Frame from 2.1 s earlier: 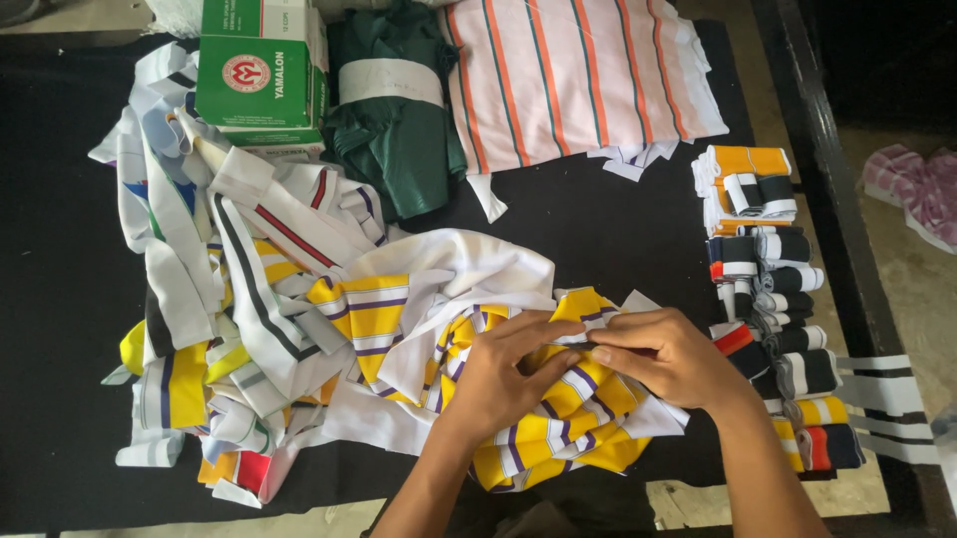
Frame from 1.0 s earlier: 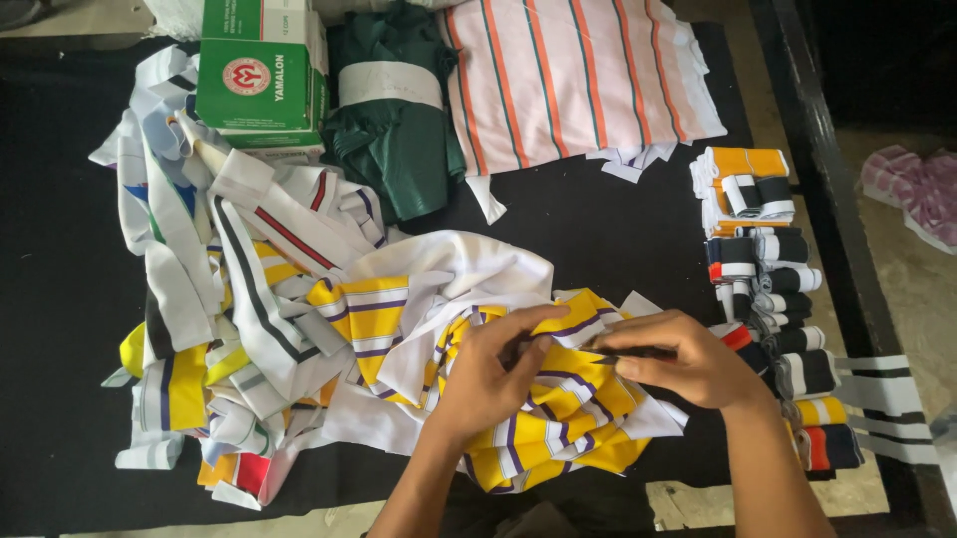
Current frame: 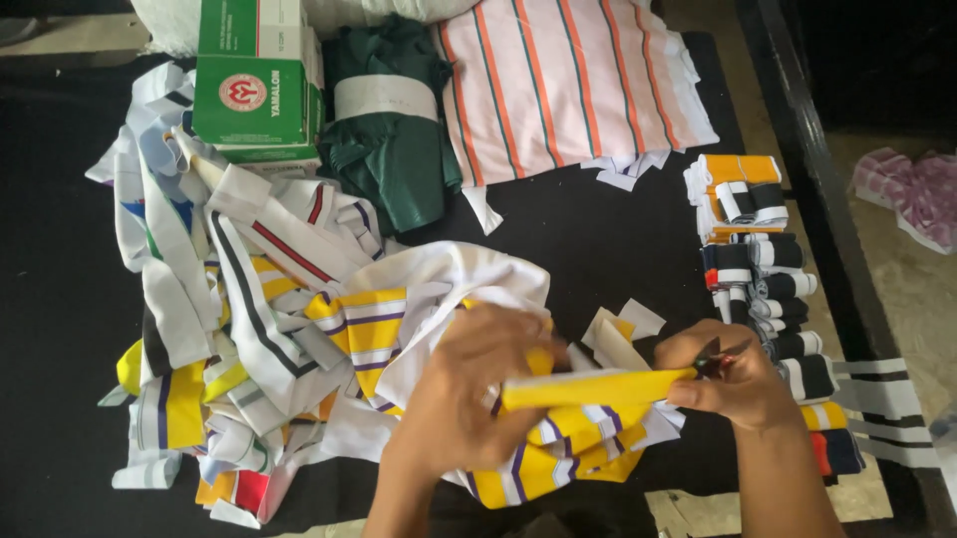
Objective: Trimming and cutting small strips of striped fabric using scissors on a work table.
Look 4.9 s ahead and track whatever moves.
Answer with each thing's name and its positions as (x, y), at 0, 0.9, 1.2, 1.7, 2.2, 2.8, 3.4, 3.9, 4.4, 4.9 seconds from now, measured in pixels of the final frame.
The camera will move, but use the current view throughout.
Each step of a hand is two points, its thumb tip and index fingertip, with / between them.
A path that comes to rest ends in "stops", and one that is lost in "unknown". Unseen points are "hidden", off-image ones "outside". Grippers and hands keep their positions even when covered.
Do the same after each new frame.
red and black thread snips: (709, 360) (638, 334) (619, 329) (622, 338) (618, 334) (624, 372) (620, 363) (616, 360) stops
left hand: (554, 396)/(545, 390) (543, 338)/(528, 344) (503, 358)/(560, 371) (543, 372)/(571, 382) (575, 379)/(588, 362) (569, 373)/(571, 357) (568, 371)/(568, 347) (568, 370)/(567, 347) (569, 374)/(574, 346) (572, 371)/(574, 339)
right hand: (669, 396)/(675, 395) (605, 355)/(610, 355) (585, 343)/(586, 344) (586, 359)/(577, 343) (584, 350)/(573, 323) (618, 389)/(567, 367) (607, 378)/(582, 365) (602, 375)/(584, 365) (593, 376)/(574, 356) (599, 370)/(580, 349)

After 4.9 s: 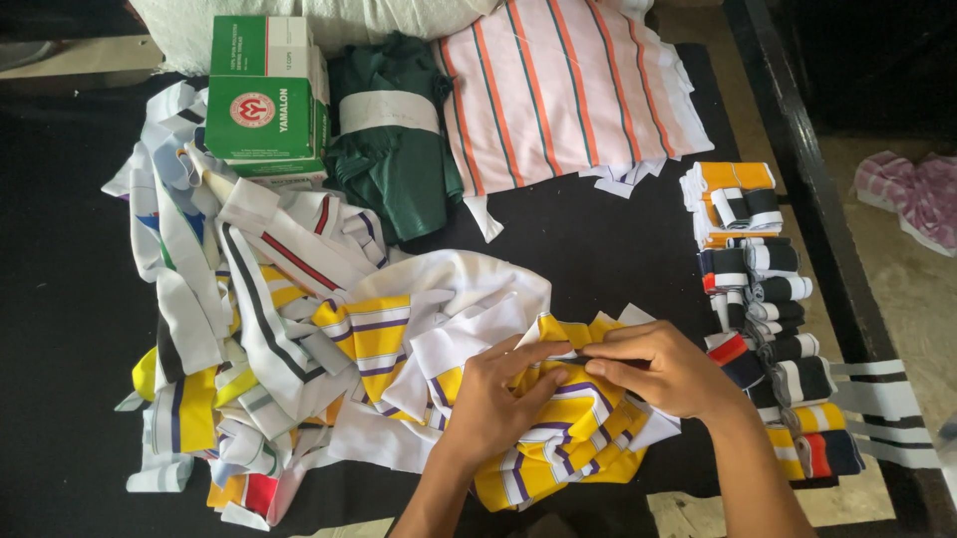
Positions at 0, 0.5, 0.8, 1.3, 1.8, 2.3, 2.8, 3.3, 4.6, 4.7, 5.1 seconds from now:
right hand: (594, 372)/(575, 353) (586, 373)/(566, 356) (594, 372)/(575, 351) (585, 375)/(567, 355) (586, 374)/(567, 357) (590, 371)/(573, 357) (582, 375)/(565, 366) (582, 378)/(573, 381) (594, 378)/(571, 365) stops

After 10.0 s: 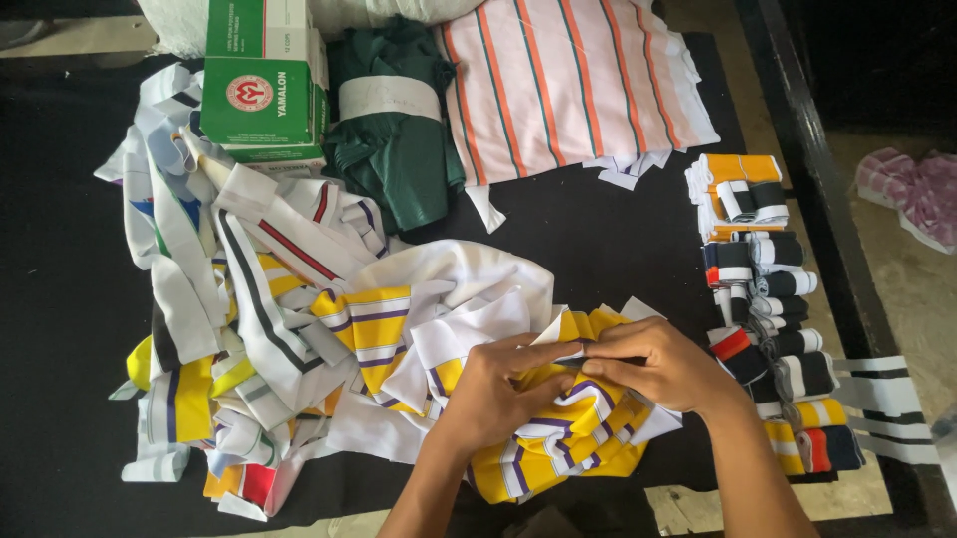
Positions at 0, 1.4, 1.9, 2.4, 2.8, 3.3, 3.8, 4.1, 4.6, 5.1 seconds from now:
red and black thread snips: (598, 362) (594, 365) (596, 364) (594, 367) (604, 364) (620, 328) (650, 332) (673, 332) (709, 313) (658, 325)
left hand: (572, 379)/(579, 342) (571, 383)/(582, 342) (572, 380)/(580, 339) (571, 383)/(582, 340) (571, 380)/(579, 336) (561, 372)/(554, 290) (533, 364)/(534, 329) (504, 354)/(504, 342) (469, 351)/(481, 344) (564, 392)/(557, 326)
right hand: (590, 373)/(573, 360) (580, 376)/(564, 366) (586, 376)/(574, 374) (584, 379)/(572, 378) (598, 376)/(576, 359) (586, 351)/(566, 304) (614, 360)/(633, 367) (640, 363)/(644, 364) (681, 340)/(680, 343) (628, 348)/(638, 357)

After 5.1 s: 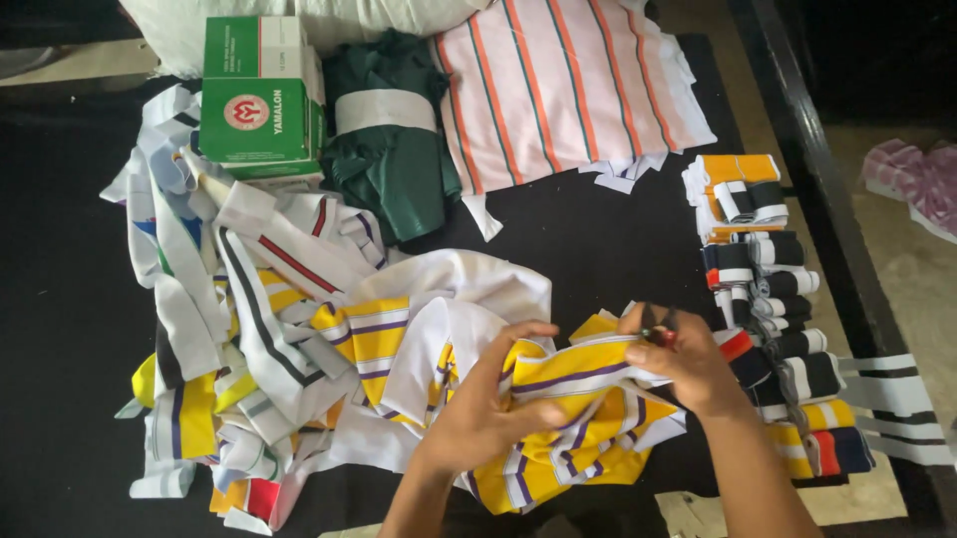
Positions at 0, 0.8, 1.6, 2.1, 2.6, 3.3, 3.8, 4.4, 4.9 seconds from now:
red and black thread snips: (658, 330) (639, 320) (626, 358) (620, 375) (622, 375) (613, 377) stops
left hand: (562, 401)/(555, 333) (539, 349)/(543, 315) (568, 366)/(575, 351) (572, 381)/(571, 352) (574, 384)/(576, 355) (573, 390)/(585, 351) (571, 390)/(582, 345) stops
right hand: (628, 354)/(639, 363) (611, 330)/(606, 316) (602, 381)/(592, 362) (617, 388)/(591, 379) (618, 385)/(595, 385) (599, 386)/(587, 385) (598, 383)/(579, 379) (599, 389)/(592, 396) (594, 382)/(617, 405)

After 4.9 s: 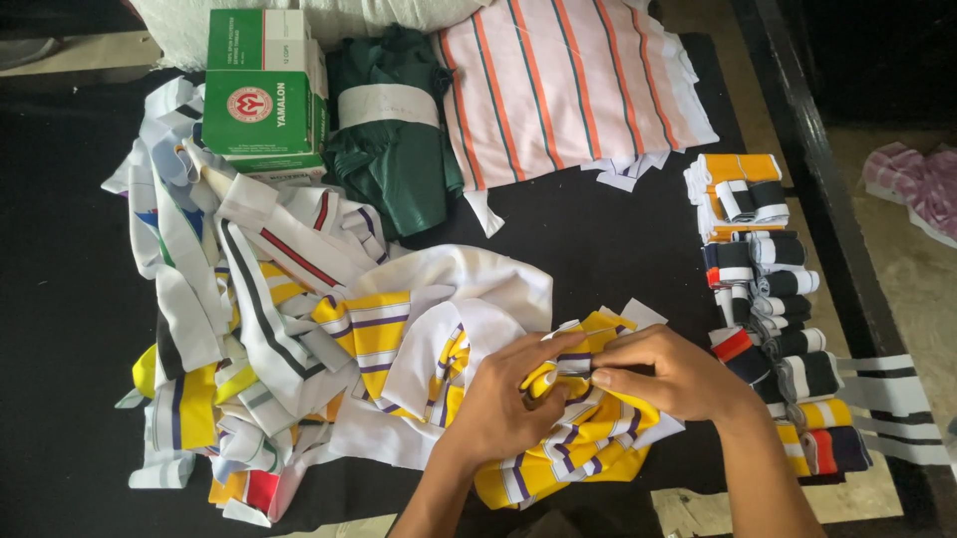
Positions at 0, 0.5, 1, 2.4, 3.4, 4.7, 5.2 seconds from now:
left hand: (570, 386)/(581, 337) (569, 382)/(580, 334) (569, 384)/(581, 335) (570, 385)/(579, 334) (575, 380)/(581, 355) stops
right hand: (593, 379)/(614, 402) (601, 380)/(581, 372) (600, 380)/(583, 379) (592, 383)/(575, 375) (605, 376)/(585, 371) (597, 384)/(578, 370) (587, 388)/(586, 402)

